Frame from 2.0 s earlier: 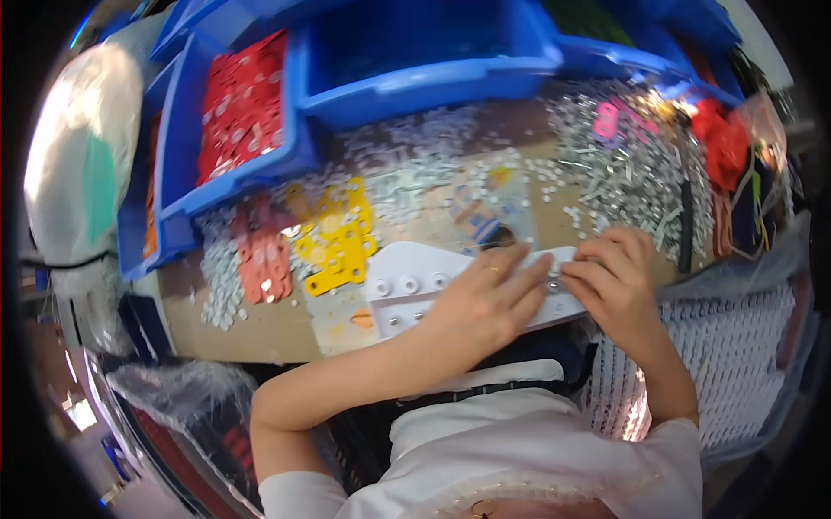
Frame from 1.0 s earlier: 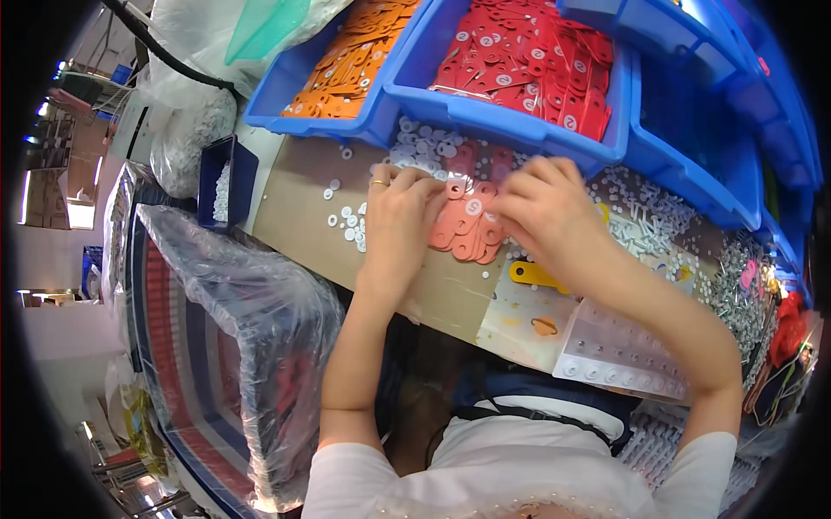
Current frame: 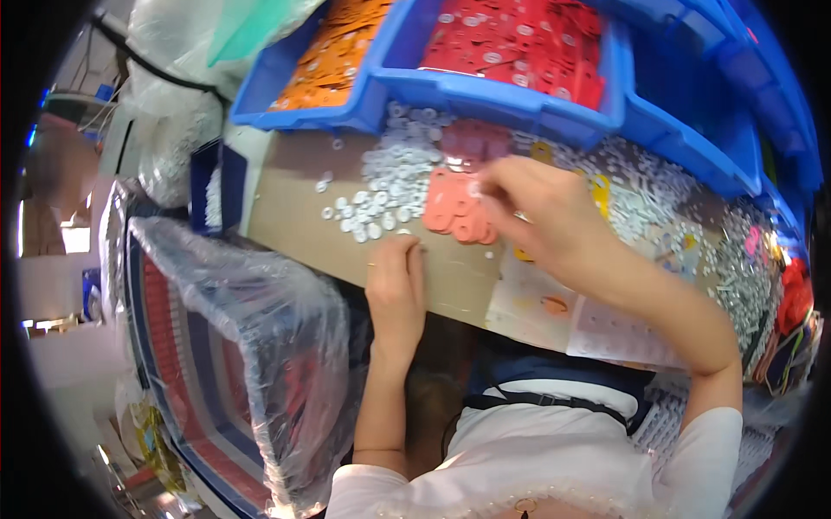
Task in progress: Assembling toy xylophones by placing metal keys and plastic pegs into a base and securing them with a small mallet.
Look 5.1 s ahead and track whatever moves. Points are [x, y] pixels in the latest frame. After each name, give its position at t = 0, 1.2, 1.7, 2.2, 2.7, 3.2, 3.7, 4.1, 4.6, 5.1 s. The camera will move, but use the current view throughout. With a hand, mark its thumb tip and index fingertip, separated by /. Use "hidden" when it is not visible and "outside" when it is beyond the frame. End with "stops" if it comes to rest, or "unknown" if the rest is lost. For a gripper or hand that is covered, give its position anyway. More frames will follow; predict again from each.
orange key number 1: hidden hidden hidden hidden hidden hidden [319, 37] [293, 38] [525, 227] [580, 310]
red key number 2: hidden hidden hidden hidden hidden hidden hidden [597, 123] [634, 306] [597, 326]
left hand: [414, 251]/[412, 245] [636, 374]/[665, 358] [647, 377]/[672, 352] [611, 363]/[639, 288] [433, 121]/[436, 101] [338, 73]/[335, 70] [310, 32]/[317, 29] [271, 34]/[264, 27] [484, 229]/[501, 208] [539, 342]/[565, 321]
right hand: [492, 199]/[490, 191] [675, 364]/[684, 356] [671, 367]/[677, 353] [682, 323]/[691, 291] [656, 244]/[644, 221] [515, 66]/[505, 59] [483, 74]/[479, 67] [594, 103]/[586, 78] [626, 335]/[634, 306] [580, 367]/[588, 339]

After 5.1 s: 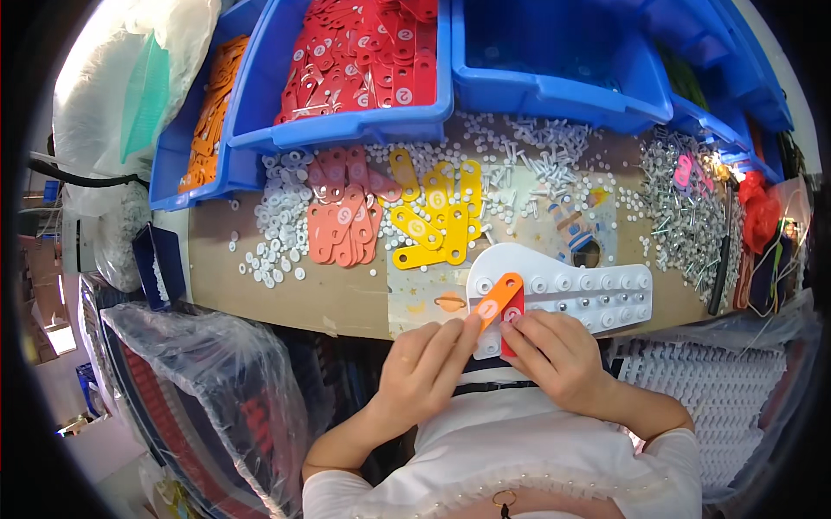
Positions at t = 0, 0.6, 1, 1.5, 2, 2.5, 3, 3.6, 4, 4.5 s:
blue key number 3: hidden hidden hidden hidden [557, 51] [550, 293] [536, 306] [542, 310] stops
green key number 4: hidden hidden hidden hidden hidden [655, 225] [558, 307] [566, 309] stops
left hand: [458, 342]/[472, 318] [490, 349]/[491, 332] [497, 348]/[509, 310] [506, 57]/[504, 55] [527, 39]/[536, 22] [519, 347]/[542, 323] [519, 354]/[535, 337] [380, 272]/[377, 259] [350, 235]/[343, 224] [459, 272]/[478, 255]
right hand: [514, 356]/[508, 329] [518, 348]/[516, 325] [536, 329]/[543, 302] [687, 104]/[683, 103] [661, 112]/[666, 102] [674, 238]/[676, 225] [560, 355]/[557, 342] [487, 247]/[476, 231] [437, 229]/[443, 222] [638, 305]/[644, 291]

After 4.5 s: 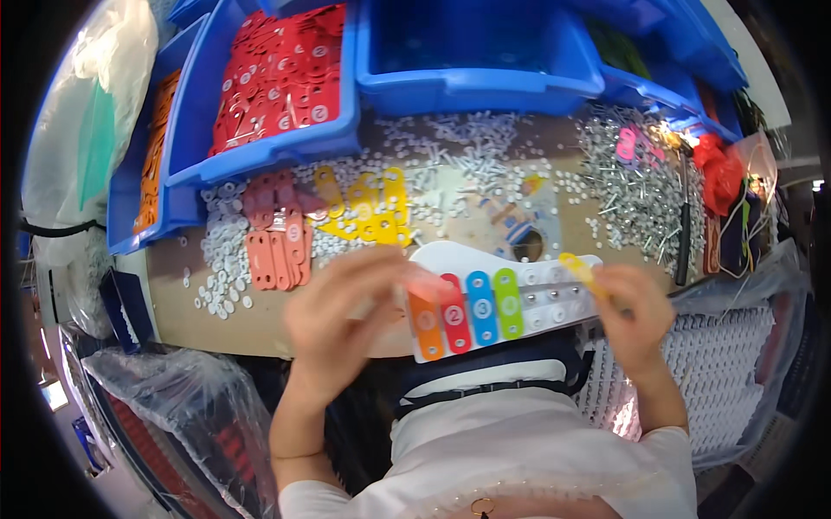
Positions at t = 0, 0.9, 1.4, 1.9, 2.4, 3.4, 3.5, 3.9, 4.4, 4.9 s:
salmon key number 5: [428, 284] [535, 312] [530, 305] [533, 294] stops
yellow key number 6: [582, 272] [555, 296] [555, 294] [559, 283] stops
pink key number 7: [626, 144] [626, 144] [626, 144] [626, 144] [636, 134] [574, 283] [571, 291] [571, 290] [578, 298] [578, 298]
purple key number 8: hidden hidden hidden hidden [652, 146] [606, 282] [603, 283] [637, 281] [605, 284] [600, 285]
left hand: [388, 286]/[401, 267] [523, 335]/[535, 298] [523, 333]/[526, 292] [567, 221]/[584, 190] [619, 135]/[634, 129] [552, 330]/[576, 311] [551, 337]/[575, 316] [559, 334]/[571, 317] [561, 324]/[569, 304] [565, 324]/[573, 300]
right hand: [591, 291]/[594, 276] [547, 335]/[553, 317] [545, 331]/[555, 314] [621, 159]/[625, 146] [638, 166]/[646, 151] [590, 313]/[600, 299] [584, 317]/[593, 304] [625, 312]/[638, 297] [583, 274]/[576, 270] [583, 277]/[576, 270]

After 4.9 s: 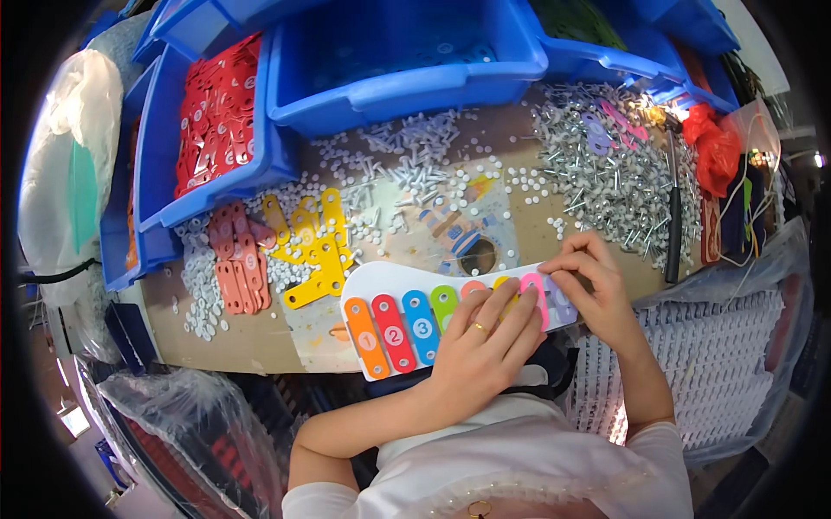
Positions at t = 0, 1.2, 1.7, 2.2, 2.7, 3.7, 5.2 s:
white plastic peg: hidden [330, 245] [346, 313] [364, 303] [359, 308] stops
white plastic peg: hidden [473, 215] [381, 306] [382, 300] [387, 306] stops
left hand: [533, 334]/[537, 311] [339, 258]/[338, 243] [361, 312]/[358, 300] [380, 303]/[373, 278] [354, 233]/[355, 222] [398, 378]/[394, 372] [407, 335]/[424, 303]
right hand: [554, 282]/[544, 275] [499, 217]/[496, 203] [406, 304]/[406, 293] [405, 304]/[422, 293] [388, 231]/[390, 220] [425, 360]/[435, 356] [469, 305]/[463, 297]

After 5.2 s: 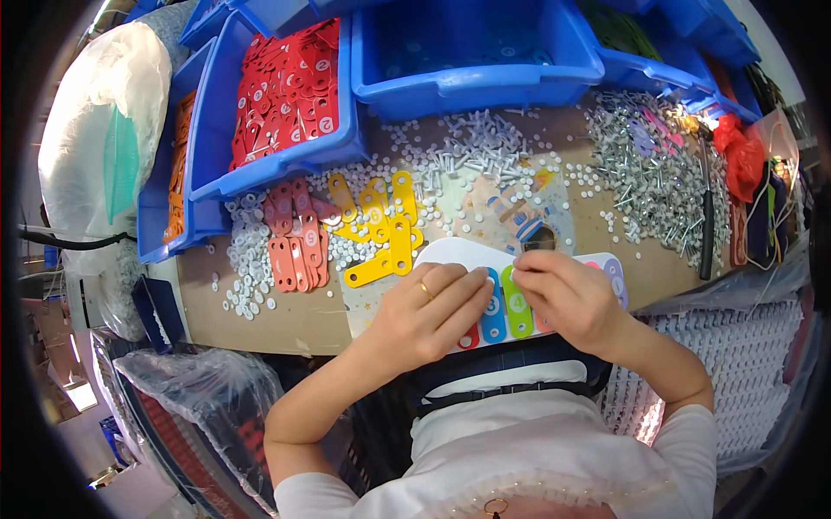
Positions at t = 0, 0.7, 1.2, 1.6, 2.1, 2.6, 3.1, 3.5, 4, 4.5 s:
white plastic peg: hidden hidden [459, 194] [490, 346] [492, 336] stops
white plastic peg: hidden hidden [542, 147] [535, 305] [519, 330] stops
white plastic peg: hidden hidden hidden hidden hidden hidden hidden [497, 186] [540, 270] [542, 271]
left hand: [465, 316]/[487, 283] [488, 188]/[491, 179] [468, 199]/[465, 191] [482, 354]/[479, 346] [483, 330]/[493, 251] [495, 164]/[501, 150] [479, 204]/[479, 192] [473, 204]/[494, 184] [528, 274]/[542, 258] [516, 291]/[543, 268]
right hand: [526, 288]/[523, 278] [514, 179]/[509, 166] [544, 161]/[546, 150] [543, 318]/[543, 305] [531, 348]/[528, 340] [530, 175]/[524, 160] [585, 268]/[581, 255] [570, 291]/[565, 278] [595, 263]/[589, 247] [541, 151]/[544, 140]

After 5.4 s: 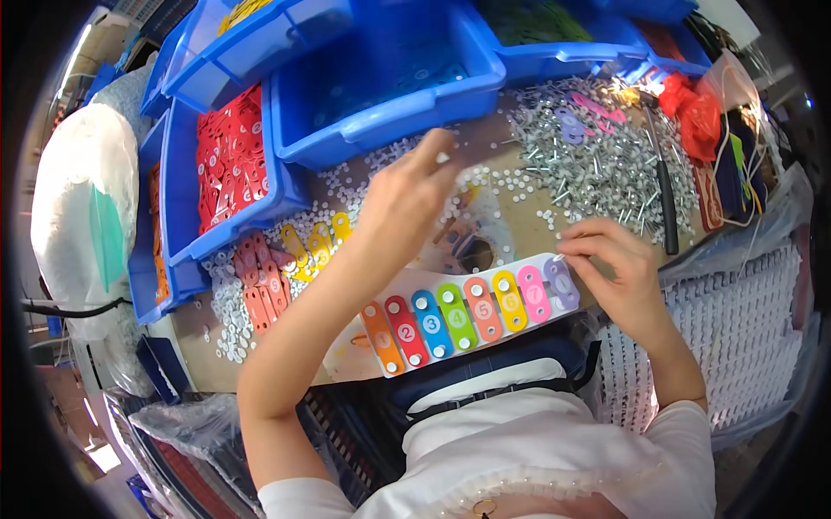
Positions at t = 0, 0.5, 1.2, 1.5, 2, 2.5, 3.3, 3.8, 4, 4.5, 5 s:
purple key number 8: [561, 284] [561, 284] [561, 284] [561, 284] [561, 284] [561, 284] [565, 285] [741, 183] [745, 179] hidden hidden
white plastic peg: [560, 257] [566, 282] [547, 270] [552, 270] [517, 234] [518, 243] [525, 246] stops
white plastic peg: [443, 158] [489, 213] [530, 263] [530, 270] [529, 274] stops
left hand: [441, 184]/[460, 166] [471, 225]/[481, 212] [517, 281]/[526, 257] [515, 287]/[529, 268] [514, 318]/[532, 277] [459, 345]/[472, 321] [548, 322]/[555, 255] [531, 334]/[553, 299] [523, 330]/[545, 298] [526, 331]/[551, 308] [511, 336]/[528, 314]
right hand: [571, 260]/[568, 247] [573, 285]/[579, 271] [563, 279]/[563, 266] [565, 276]/[564, 267] [559, 241]/[551, 228] [531, 247]/[526, 236] [555, 309]/[557, 262] [745, 184]/[748, 179] [746, 182]/[749, 177] [738, 178]/[744, 173] [566, 138]/[569, 129]

